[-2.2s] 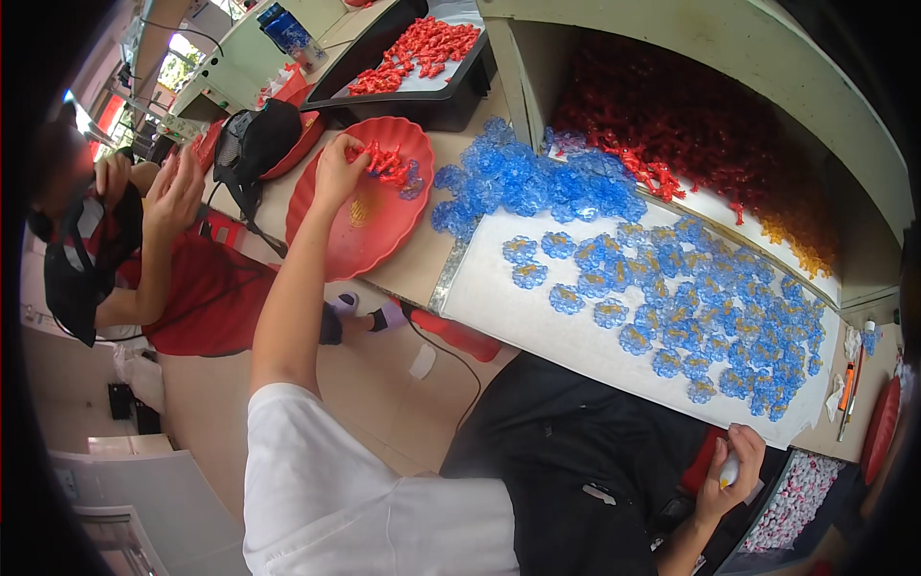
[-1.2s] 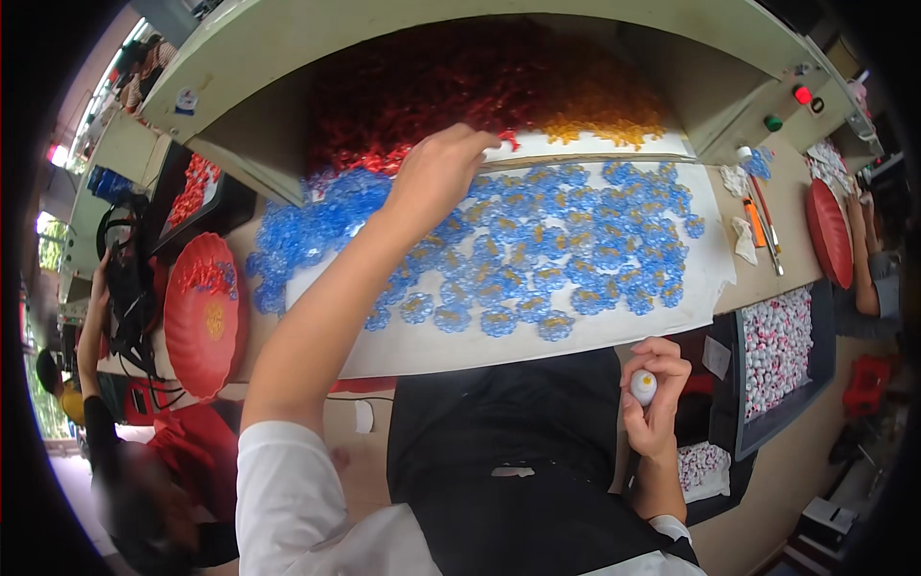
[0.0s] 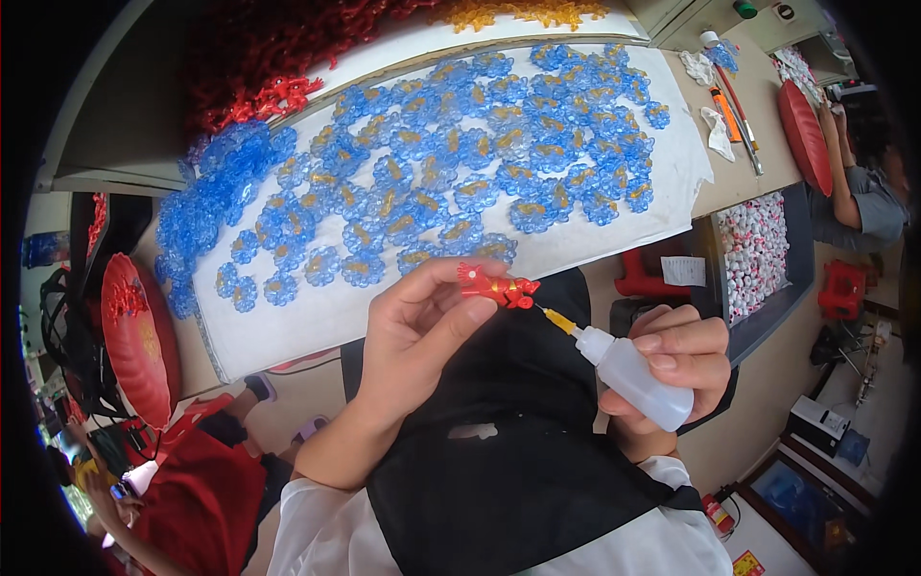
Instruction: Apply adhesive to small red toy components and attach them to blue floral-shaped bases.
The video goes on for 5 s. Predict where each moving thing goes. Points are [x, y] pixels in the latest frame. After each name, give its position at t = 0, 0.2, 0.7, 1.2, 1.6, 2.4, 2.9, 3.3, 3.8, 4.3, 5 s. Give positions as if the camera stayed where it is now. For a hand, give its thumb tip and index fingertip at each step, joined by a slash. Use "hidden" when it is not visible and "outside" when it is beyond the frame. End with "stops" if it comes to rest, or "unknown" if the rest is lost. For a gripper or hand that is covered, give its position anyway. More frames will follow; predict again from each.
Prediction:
glue bottle with yellow nozzle: [636, 379] [630, 384] [622, 380] [641, 385] [626, 382] [666, 118] [688, 295] [660, 331] [654, 340] [648, 352] [649, 375]
small red toy figure: [499, 288] [498, 290] [501, 292] [503, 300] [504, 302] [455, 290] [491, 297] [515, 324] [526, 336] [532, 339] [540, 349]
blue flower-shaped base: [656, 115] [656, 115] [656, 115] [656, 115] [656, 115] [655, 113] [629, 277] [579, 348] [573, 364] [573, 364] [571, 385]
left hand: [484, 308]/[494, 270] [482, 310]/[488, 272] [485, 307]/[490, 269] [480, 300]/[495, 270] [480, 299]/[498, 273] [429, 290]/[448, 264] [472, 305]/[481, 283] [496, 330]/[513, 303] [509, 341]/[529, 314] [519, 343]/[535, 323] [527, 344]/[546, 335]
right hand: [582, 412]/[650, 361] [575, 418]/[641, 368] [562, 410]/[633, 367] [587, 421]/[655, 369] [575, 412]/[644, 367] [652, 124]/[663, 101] [634, 278]/[637, 259] [585, 347]/[595, 330] [579, 360]/[590, 340] [578, 357]/[580, 335] [586, 381]/[576, 363]

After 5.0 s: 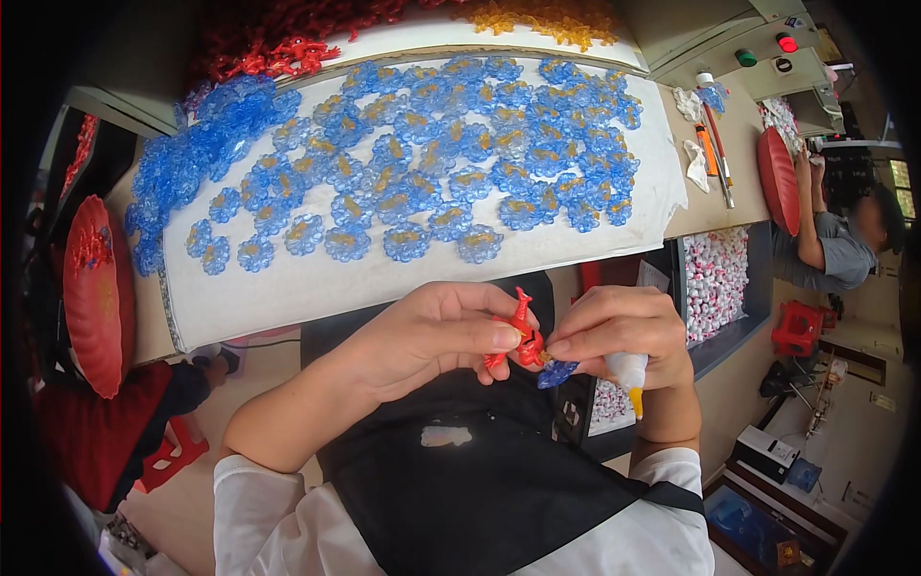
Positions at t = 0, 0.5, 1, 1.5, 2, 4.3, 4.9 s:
glue bottle with yellow nozzle: [627, 369] [615, 360] [607, 355] [609, 352] [609, 342] [613, 333] [574, 324]
small red toy figure: [522, 338] [523, 311] [517, 309] [521, 306] [525, 290] hidden hidden
blue flower-shaped base: [557, 372] [547, 352] [538, 350] [541, 348] [523, 349] hidden hidden
small red toy figure: hidden hidden hidden hidden hidden [318, 52] [308, 358]
left hand: [513, 331]/[527, 326] [527, 339]/[535, 307] [523, 338]/[525, 303] [533, 332]/[530, 305] [528, 321]/[533, 295] [294, 46]/[317, 21] [313, 375]/[306, 342]
right hand: [564, 374]/[560, 352] [562, 350]/[554, 328] [556, 349]/[546, 325] [557, 343]/[547, 322] [558, 331]/[554, 309] [575, 312]/[587, 295] [559, 335]/[583, 282]

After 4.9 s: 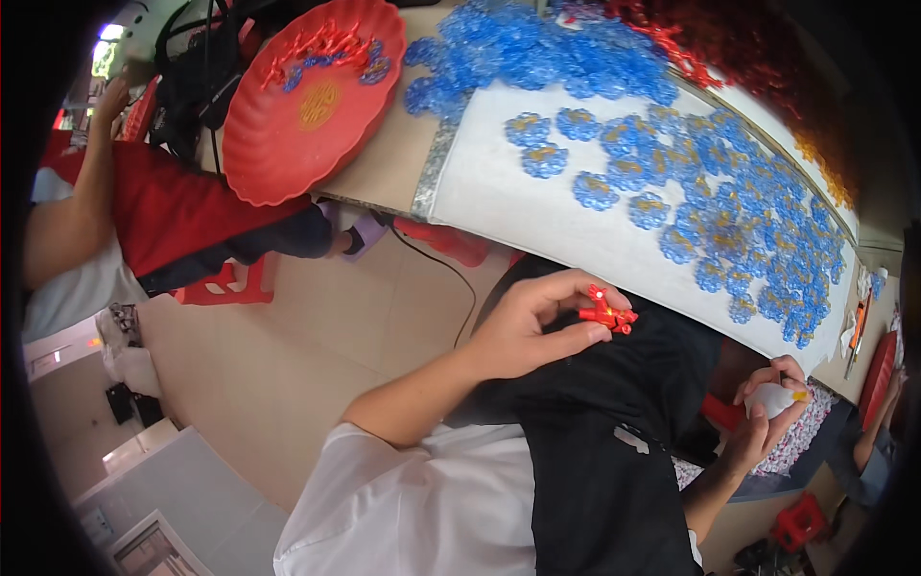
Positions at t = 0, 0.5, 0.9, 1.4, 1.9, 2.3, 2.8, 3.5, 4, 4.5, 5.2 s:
glue bottle with yellow nozzle: [771, 399] [742, 401] [737, 442] [732, 441] [740, 445] [735, 439] [830, 375] [841, 292] [799, 414] [788, 412] [775, 417]
small red toy figure: [607, 314] [641, 310] [674, 337] [684, 349] [684, 347] [680, 347] [679, 307] [706, 317] [737, 354] [733, 364] [731, 368]
blue flower-shaped base: hidden hidden hidden hidden hidden hidden hidden [838, 265] [772, 396] [755, 396] [743, 396]
left hand: [599, 331]/[618, 300] [628, 317]/[650, 298] [663, 343]/[682, 322] [676, 356]/[690, 332] [674, 350]/[688, 332] [673, 349]/[686, 332] [674, 306]/[682, 289] [699, 316]/[709, 304] [731, 351]/[739, 344] [727, 364]/[737, 355] [725, 374]/[734, 360]
right hand: [761, 401]/[789, 374] [715, 415]/[757, 384] [693, 456]/[753, 430] [691, 457]/[744, 434] [695, 459]/[754, 439] [693, 452]/[749, 435] [819, 360]/[837, 355] [835, 284]/[846, 267] [768, 399]/[783, 379] [758, 399]/[758, 378] [736, 398]/[755, 380]

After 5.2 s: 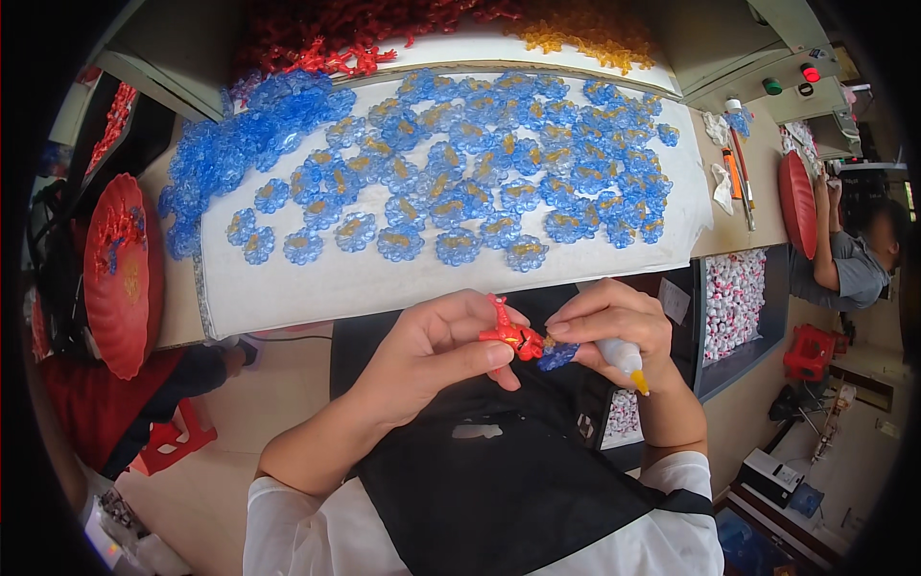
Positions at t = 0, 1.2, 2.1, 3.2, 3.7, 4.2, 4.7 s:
glue bottle with yellow nozzle: [620, 354] [638, 377] [616, 352] [547, 359] [619, 317] [626, 314] [637, 323]
small red toy figure: [514, 337] [547, 334] [525, 310] [418, 320] [143, 260] hidden hidden
blue flower-shaped base: [557, 354] [576, 369] [553, 347] [470, 336] [158, 265] hidden hidden
left hand: [503, 349]/[519, 324] [545, 342]/[548, 330] [536, 340]/[541, 309] [419, 348]/[419, 304] [146, 275]/[137, 252] [192, 179]/[191, 137] [373, 45]/[380, 28]
right hand: [557, 357]/[555, 333] [588, 370]/[582, 347] [566, 348]/[560, 326] [495, 346]/[494, 320] [576, 299]/[586, 269] [579, 311]/[599, 269] [615, 329]/[651, 274]

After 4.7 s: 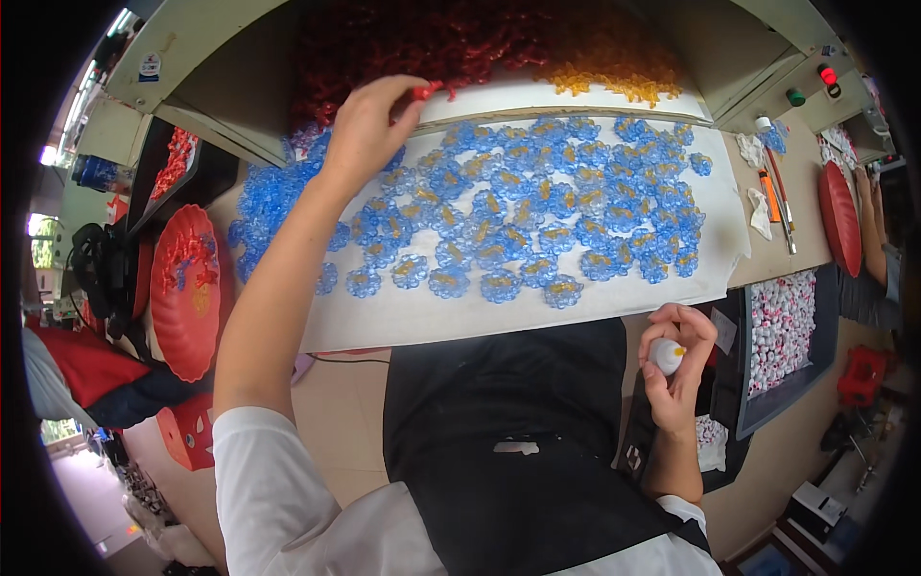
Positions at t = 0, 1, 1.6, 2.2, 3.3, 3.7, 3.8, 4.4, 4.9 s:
glue bottle with yellow nozzle: [666, 356] [681, 403] [640, 411] [650, 411] [708, 165] [754, 200] [762, 236] [682, 368] [667, 365]
small red toy figure: [426, 91] [540, 333] [544, 336] [547, 337] [517, 318] [546, 323] [551, 326] [574, 358] [575, 369]
blue flower-shaped base: [699, 164] [699, 164] [699, 164] [699, 164] [696, 162] [736, 186] [730, 220] [624, 389] [613, 389]
left hand: [415, 100]/[419, 84] [541, 351]/[550, 322] [545, 353]/[554, 325] [543, 346]/[554, 322] [503, 324]/[519, 300] [533, 327]/[552, 307] [541, 332]/[560, 310] [569, 367]/[586, 345] [575, 374]/[594, 356]
right hand: [646, 362]/[679, 309] [642, 440]/[701, 387] [590, 440]/[651, 398] [598, 436]/[666, 399] [696, 170]/[703, 149] [731, 194]/[734, 179] [729, 229]/[733, 213] [624, 395]/[637, 368] [614, 399]/[622, 373]

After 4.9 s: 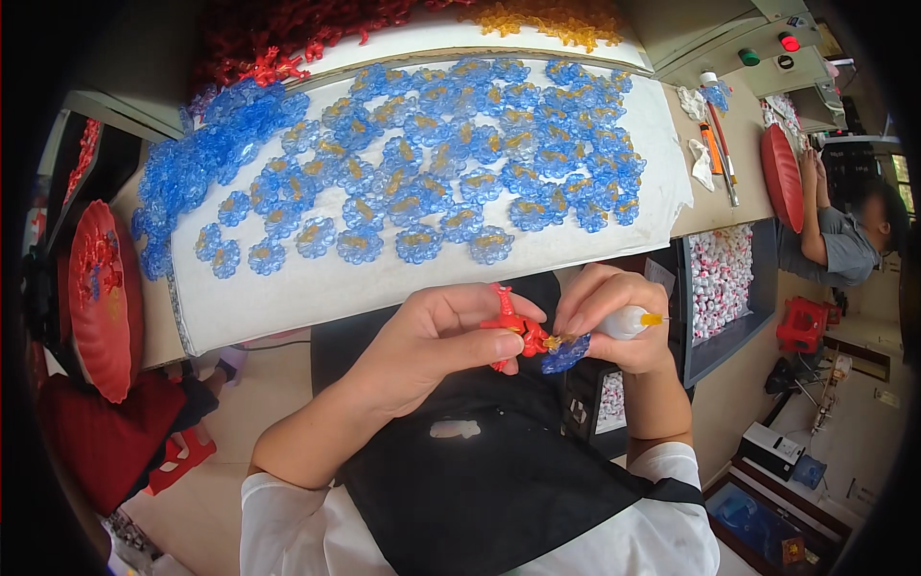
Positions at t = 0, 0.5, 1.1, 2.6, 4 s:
glue bottle with yellow nozzle: [623, 321] [628, 348] [624, 346] [612, 355] [611, 366]
blue flower-shaped base: [566, 353] [567, 379] [567, 378] [555, 362] [550, 369]
left hand: [518, 338]/[536, 315] [522, 352]/[541, 333] [524, 348]/[540, 330] [529, 351]/[539, 306] [526, 356]/[548, 317]
right hand: [565, 363]/[572, 333] [570, 380]/[567, 356] [564, 374]/[566, 352] [565, 352]/[557, 337] [560, 359]/[554, 344]

